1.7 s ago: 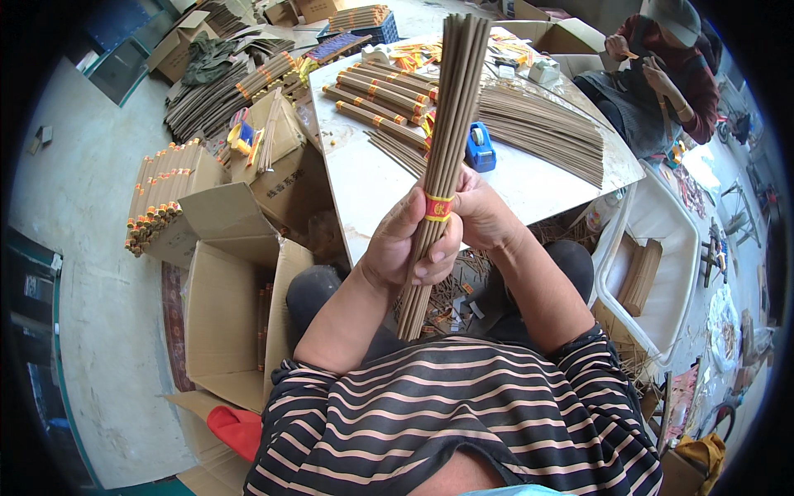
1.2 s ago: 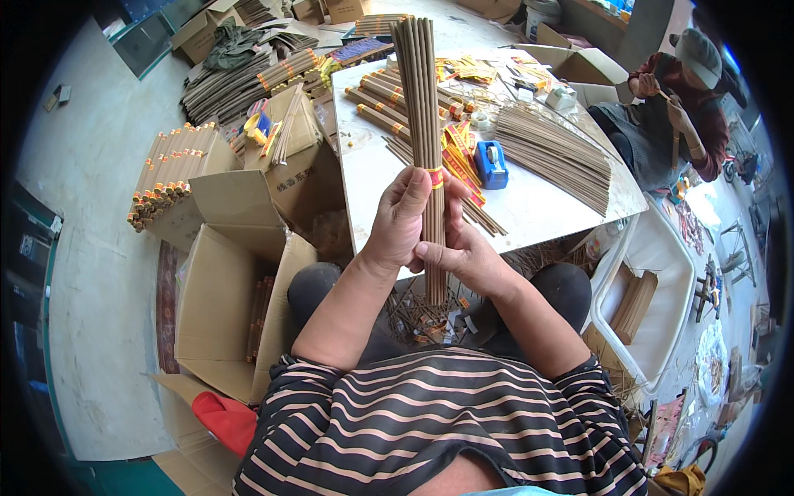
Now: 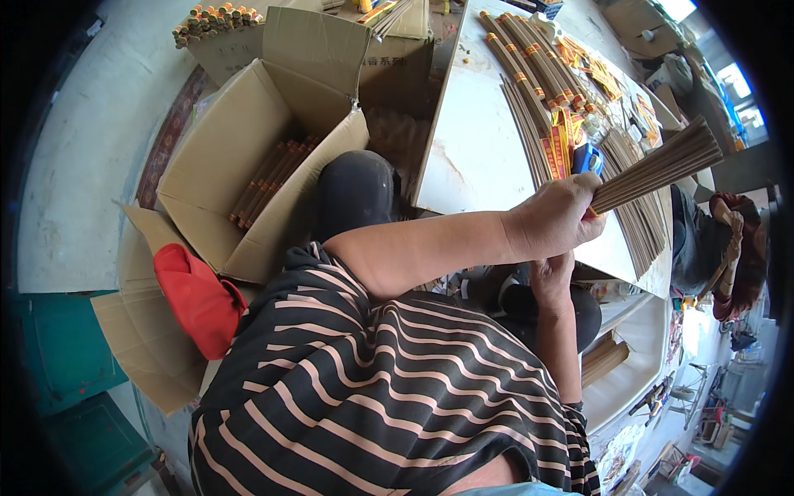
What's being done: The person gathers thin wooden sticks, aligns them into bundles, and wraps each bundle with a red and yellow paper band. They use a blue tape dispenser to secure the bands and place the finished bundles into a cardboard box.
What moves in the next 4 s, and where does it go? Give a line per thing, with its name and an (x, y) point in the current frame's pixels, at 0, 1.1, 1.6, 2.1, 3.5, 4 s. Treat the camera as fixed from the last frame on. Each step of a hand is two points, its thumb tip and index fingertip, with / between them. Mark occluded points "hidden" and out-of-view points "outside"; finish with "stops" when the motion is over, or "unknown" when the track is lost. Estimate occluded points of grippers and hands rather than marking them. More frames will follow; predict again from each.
bundle of thin wooden sticks: (595, 201) (576, 214) (573, 212) (576, 178) (546, 179) (557, 134)
left hand: (596, 217)/(590, 204) (576, 213)/(576, 208) (569, 204)/(570, 207) (575, 184)/(573, 171) (611, 60)/(583, 82) (633, 127)/(608, 109)
right hand: (529, 239)/(538, 217) (601, 240)/(541, 170) (572, 255)/(541, 201) (561, 232)/(564, 207) (493, 194)/(507, 205) (508, 140)/(511, 126)

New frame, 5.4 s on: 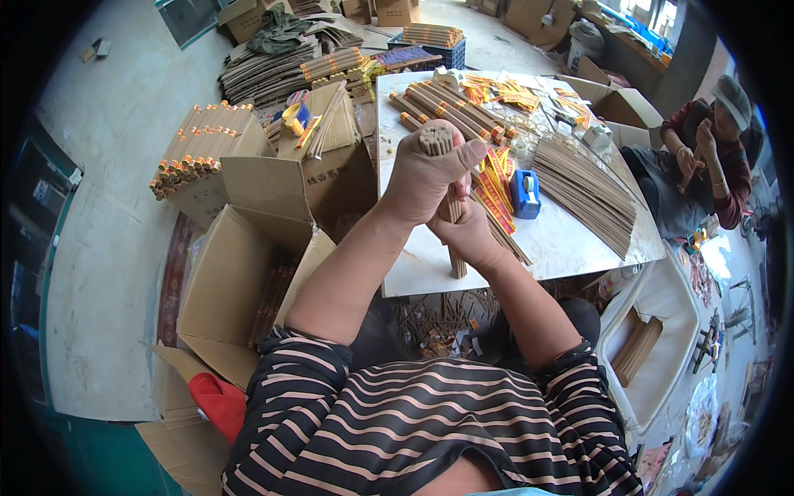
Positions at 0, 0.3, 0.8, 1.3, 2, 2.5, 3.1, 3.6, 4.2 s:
left hand: (484, 145)/(459, 152) (492, 151)/(469, 157) (490, 140)/(463, 144) (480, 123)/(462, 142) (474, 142)/(452, 134) (495, 138)/(473, 150) (473, 131)/(456, 139) (494, 149)/(469, 160) (494, 159)/(474, 174)
right hand: (424, 218)/(425, 207) (427, 220)/(430, 215) (423, 208)/(422, 200) (421, 219)/(428, 215) (421, 214)/(427, 202) (428, 207)/(436, 188) (419, 217)/(424, 205) (427, 207)/(431, 192) (422, 204)/(429, 178)

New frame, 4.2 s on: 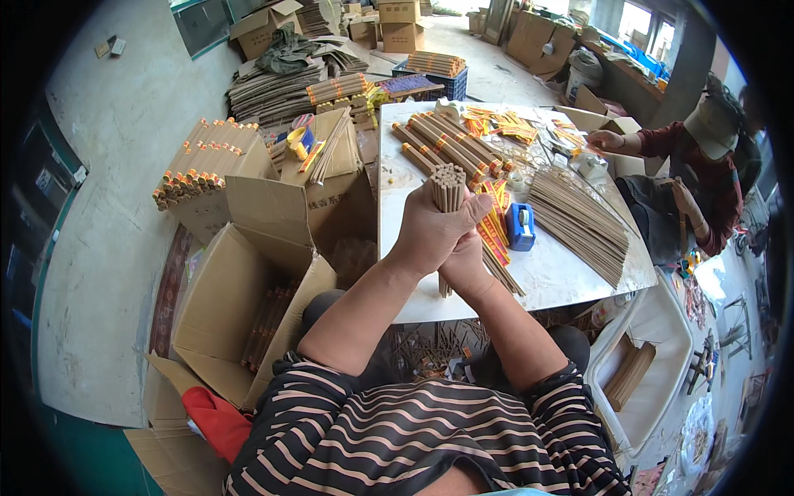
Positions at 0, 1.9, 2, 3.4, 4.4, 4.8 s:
bundle of thin wooden sticks: (447, 233) (426, 391) (426, 389) (394, 355) (405, 385) (408, 387)
red and yellow paper band: hidden hidden hidden (497, 223) (467, 334) (465, 330)
left hand: (489, 195)/(471, 209) (484, 324)/(485, 351) (482, 325)/(484, 351) (435, 300)/(441, 327) (458, 324)/(464, 342) (458, 330)/(468, 343)
right hand: (420, 235)/(428, 210) (492, 337)/(484, 318) (491, 338)/(484, 318) (491, 212)/(499, 214) (475, 330)/(478, 338) (471, 332)/(475, 340)

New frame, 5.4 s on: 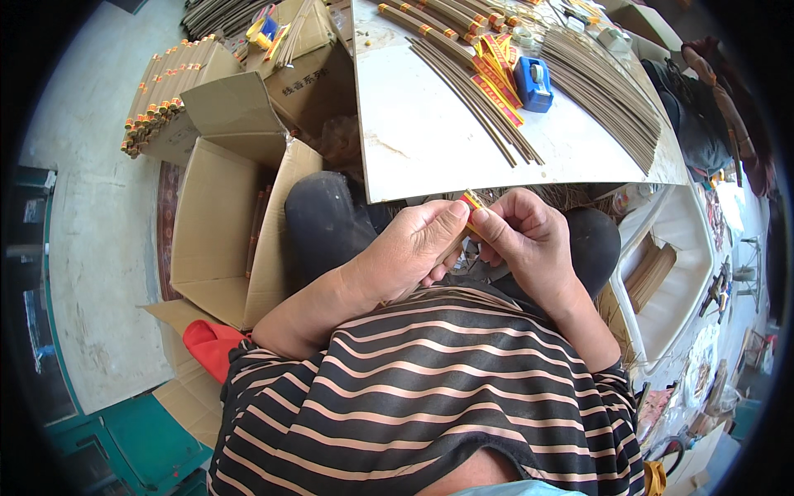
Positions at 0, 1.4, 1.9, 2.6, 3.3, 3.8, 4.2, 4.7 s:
bundle of thin wooden sticks: (399, 285) (412, 276) (427, 281) (425, 287) (431, 295) (435, 290) (430, 291) (425, 290)
red and yellow paper band: (473, 207) (476, 208) (488, 212) (495, 222) (497, 234) (505, 240) (505, 245) (497, 238)
left hand: (457, 203)/(475, 236) (461, 203)/(475, 235) (481, 215)/(483, 211) (483, 216)/(490, 232) (490, 229)/(502, 226) (467, 213)/(493, 216) (479, 213)/(502, 239) (478, 209)/(500, 235)
right hand: (476, 214)/(484, 226) (479, 215)/(513, 205) (491, 225)/(487, 226) (497, 235)/(482, 218) (496, 240)/(486, 226) (516, 248)/(494, 228) (514, 255)/(495, 232) (503, 269)/(496, 235)

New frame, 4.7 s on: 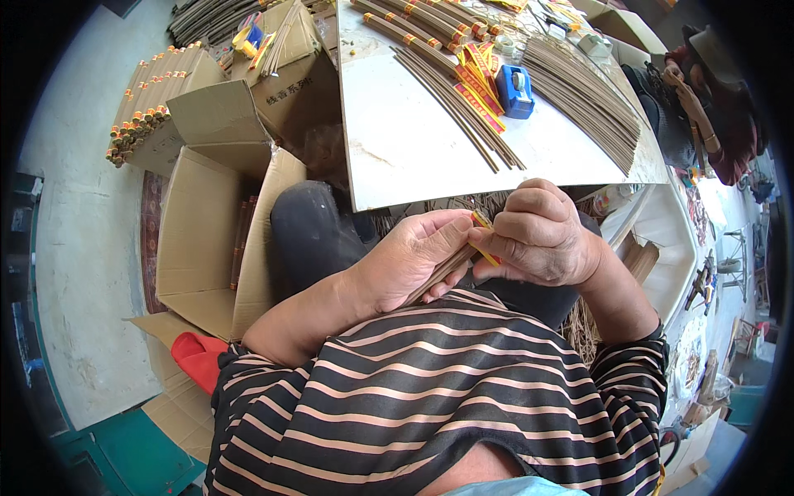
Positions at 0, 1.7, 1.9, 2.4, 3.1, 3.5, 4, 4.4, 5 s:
bundle of thin wooden sticks: (416, 294) (412, 294) (415, 294) (419, 283) (425, 272) (422, 183) (463, 155) (476, 161) (477, 161)
red and yellow paper band: (484, 241) (480, 237) (484, 228) (488, 225) (489, 225) (481, 93) (504, 74) stops
left hand: (465, 213)/(486, 238) (462, 208)/(484, 244) (468, 208)/(488, 237) (486, 236)/(482, 235) (485, 223)/(492, 244) (483, 84)/(481, 114) (504, 69)/(506, 88) (506, 73)/(511, 94) (505, 74)/(510, 93)
right hand: (491, 271)/(483, 238) (481, 252)/(472, 209) (484, 244)/(480, 213) (480, 247)/(489, 223) (482, 253)/(486, 203) (541, 119)/(545, 106) (515, 96)/(520, 106) (526, 106)/(529, 111) (521, 115)/(521, 123)

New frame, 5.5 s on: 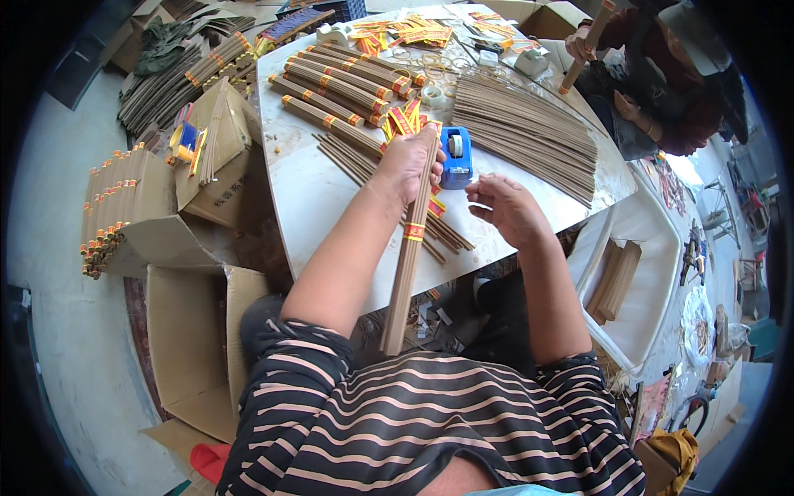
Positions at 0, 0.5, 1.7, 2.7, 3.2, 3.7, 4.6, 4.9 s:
bundle of thin wooden sticks: (413, 239) (350, 360) (348, 386) (367, 408) (377, 412) (380, 416) (324, 300) (307, 257)
red and yellow paper band: (433, 129) (399, 246) (412, 285) (428, 317) (434, 333) (434, 343) (266, 185) (191, 157)
piece of clear tape: (466, 187) (440, 269) (421, 287) hidden hidden hidden hidden hidden
left hand: (432, 124)/(440, 145) (417, 249)/(411, 265) (432, 308)/(424, 298) (404, 311)/(431, 330) (401, 312)/(452, 332) (402, 311)/(448, 366) (257, 216)/(309, 170) (205, 169)/(231, 138)
right hand: (486, 176)/(480, 183) (454, 278)/(454, 282) (426, 299)/(450, 296) (427, 330)/(455, 311) (434, 356)/(447, 307) (446, 352)/(444, 321) (486, 249)/(476, 237) (396, 313)/(383, 299)

